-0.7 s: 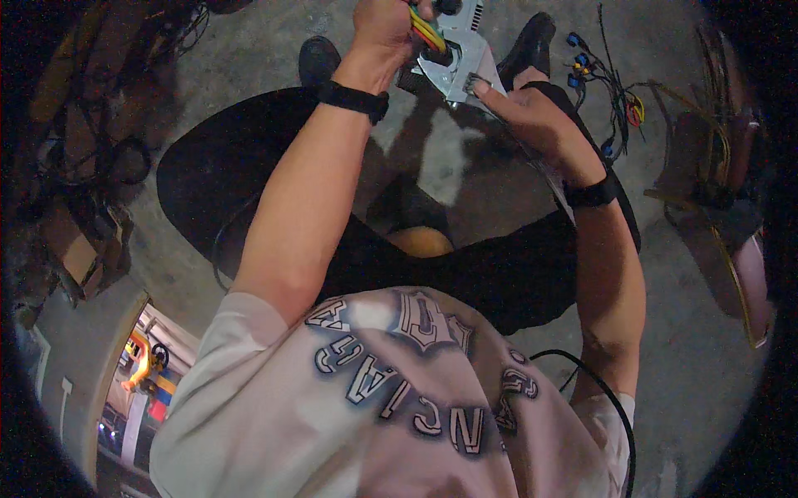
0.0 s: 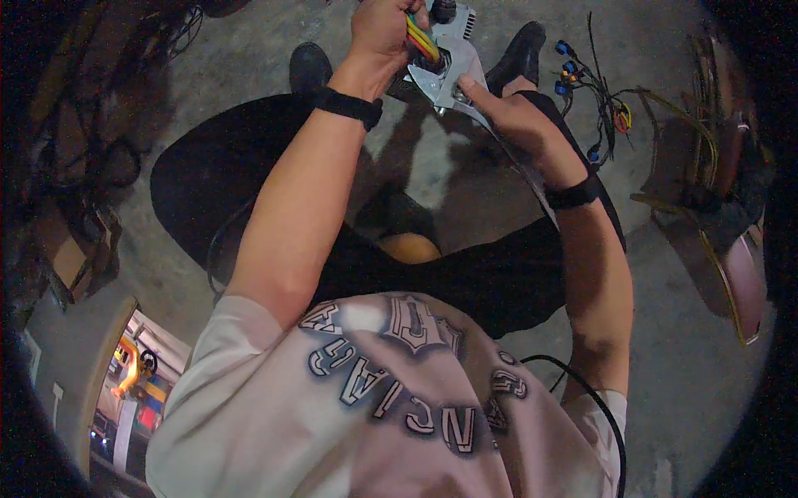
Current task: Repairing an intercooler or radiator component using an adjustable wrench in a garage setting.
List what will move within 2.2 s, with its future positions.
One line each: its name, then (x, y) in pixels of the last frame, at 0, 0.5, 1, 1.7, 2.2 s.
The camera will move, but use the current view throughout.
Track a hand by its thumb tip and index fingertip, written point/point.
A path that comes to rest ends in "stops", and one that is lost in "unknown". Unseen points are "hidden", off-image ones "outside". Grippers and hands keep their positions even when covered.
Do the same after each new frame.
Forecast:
right hand: (468, 85)/(479, 122) (474, 98)/(485, 123) (488, 116)/(472, 93) (489, 103)/(485, 107) (485, 93)/(493, 118)

